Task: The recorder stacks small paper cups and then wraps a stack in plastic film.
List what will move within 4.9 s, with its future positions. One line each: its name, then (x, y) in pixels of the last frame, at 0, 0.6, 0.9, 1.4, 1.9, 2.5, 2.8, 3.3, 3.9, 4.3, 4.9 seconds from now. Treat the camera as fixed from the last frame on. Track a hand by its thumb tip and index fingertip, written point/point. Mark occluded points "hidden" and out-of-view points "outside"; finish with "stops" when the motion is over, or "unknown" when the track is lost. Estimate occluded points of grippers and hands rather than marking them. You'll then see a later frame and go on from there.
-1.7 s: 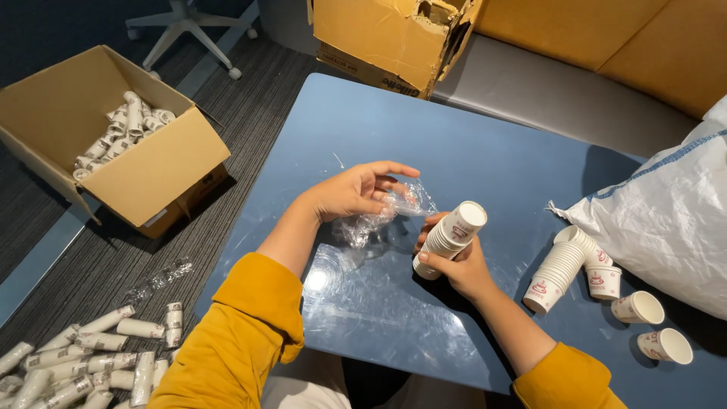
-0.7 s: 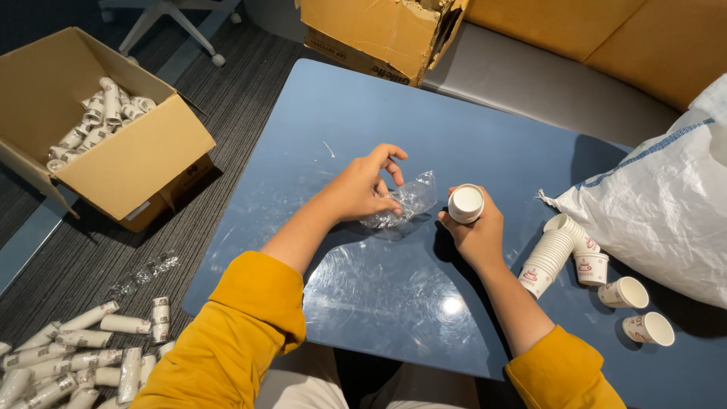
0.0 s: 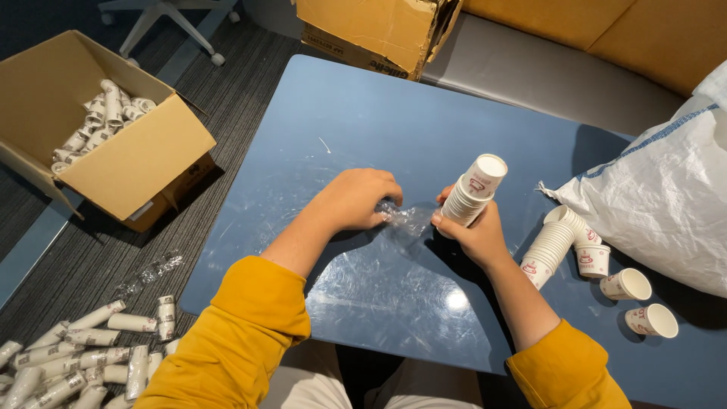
stack of white paper cups: (470, 194) (501, 195) (508, 192) (455, 210) (466, 208) (464, 205) (474, 200) (482, 206) (487, 188) (505, 187) (510, 187)
clear plastic sleeve: (403, 216) (416, 193) (414, 185) (383, 195) (380, 190) (376, 196) (378, 200) (386, 197) (407, 181) (408, 172) (427, 157)
left hand: (386, 217)/(399, 201) (397, 199)/(386, 179) (369, 176)/(362, 173) (341, 150)/(353, 148) (340, 159)/(333, 134) (343, 160)/(337, 132) (336, 162)/(342, 136) (353, 178)/(363, 139) (356, 159)/(360, 142) (354, 140)/(350, 114) (366, 149)/(370, 152)
right hand: (434, 220)/(446, 197) (453, 211)/(473, 194) (460, 206)/(478, 193) (428, 225)/(442, 211) (432, 226)/(445, 214) (433, 227)/(448, 212) (437, 228)/(451, 211) (442, 222)/(457, 205) (453, 210)/(469, 165) (476, 195)/(473, 182) (481, 190)/(484, 176)

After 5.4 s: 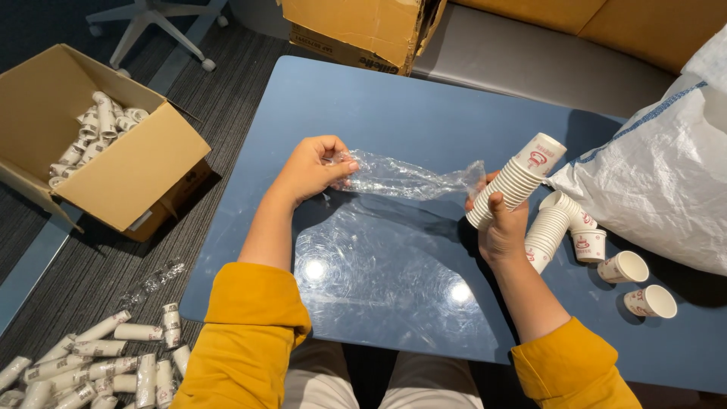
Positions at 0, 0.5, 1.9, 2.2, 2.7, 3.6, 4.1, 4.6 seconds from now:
stack of white paper cups: (515, 182) (506, 182) (496, 187) (465, 192) (487, 182) (441, 221) (436, 225) (433, 212)
clear plastic sleeve: (409, 178) (396, 192) (391, 185) (391, 202) (347, 189) (332, 197) (335, 223) (333, 219)
left hand: (356, 164)/(349, 162) (357, 171)/(350, 166) (337, 145)/(334, 169) (380, 176)/(360, 134) (394, 207)/(405, 170) (410, 233)/(418, 201) (423, 239)/(435, 197) (423, 235)/(431, 170)
right hand: (499, 195)/(493, 177) (463, 190)/(479, 176) (461, 201)/(474, 189) (437, 211)/(444, 204) (453, 203)/(460, 187) (451, 233)/(447, 213) (443, 235)/(444, 203) (451, 204)/(449, 192)

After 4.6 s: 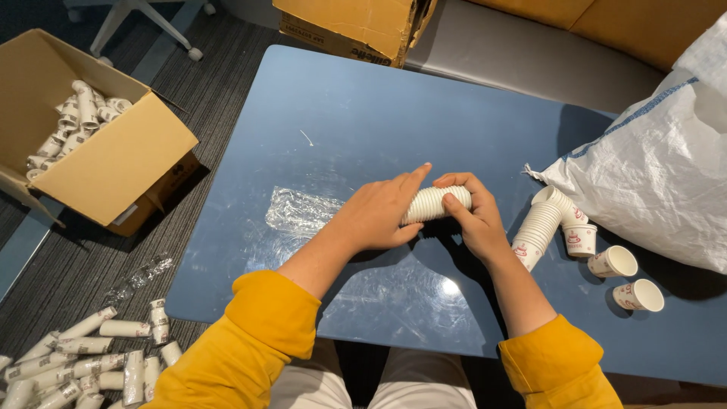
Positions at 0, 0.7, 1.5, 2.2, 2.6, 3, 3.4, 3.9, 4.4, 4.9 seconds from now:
stack of white paper cups: (427, 204) (430, 216) (425, 193) (416, 185) (397, 170) (419, 176) (407, 190) (398, 177) (418, 178) (408, 180)
clear plastic sleeve: (327, 212) (329, 222) (363, 144) (381, 130) (368, 118) (387, 121) (382, 165) (389, 156) (411, 168) (403, 172)
left hand: (417, 227)/(425, 162) (410, 230)/(445, 158) (334, 144)/(295, 136) (425, 189)/(425, 177) (403, 166)/(411, 160) (437, 201)/(442, 188) (395, 168)/(406, 167) (421, 185)/(414, 173) (434, 200)/(426, 189) (438, 208)/(433, 211)
right hand: (444, 196)/(442, 185) (425, 222)/(435, 209) (444, 196)/(439, 183) (439, 193)/(451, 184) (420, 213)/(432, 169) (424, 203)/(435, 176) (436, 198)/(448, 195) (419, 200)/(435, 209) (440, 199)/(460, 197) (432, 209)/(443, 195)

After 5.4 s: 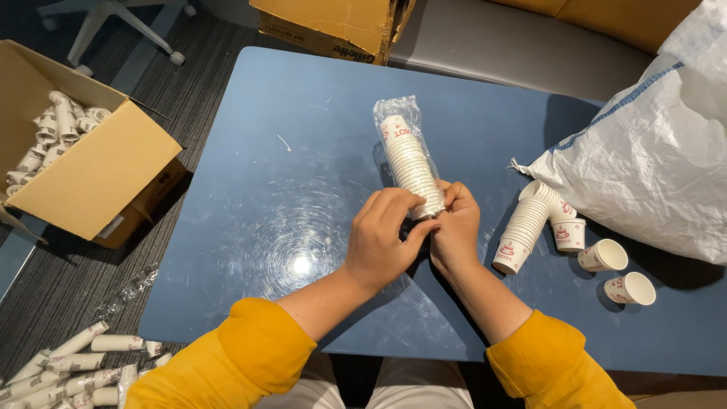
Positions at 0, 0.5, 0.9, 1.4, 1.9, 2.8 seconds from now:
stack of white paper cups: (411, 167) (399, 181) (405, 186) (393, 188) (385, 167) (379, 171)
clear plastic sleeve: (409, 159) (399, 179) (410, 188) (393, 194) (388, 175) (382, 172)
left hand: (430, 218)/(422, 203) (436, 237)/(443, 228) (372, 182)/(353, 171) (387, 170)/(388, 158) (396, 174)/(391, 162) (384, 172)/(384, 165)
right hand: (427, 207)/(445, 202) (431, 196)/(445, 187) (430, 195)/(446, 194) (398, 211)/(418, 196) (415, 207)/(435, 208) (402, 216)/(432, 202)

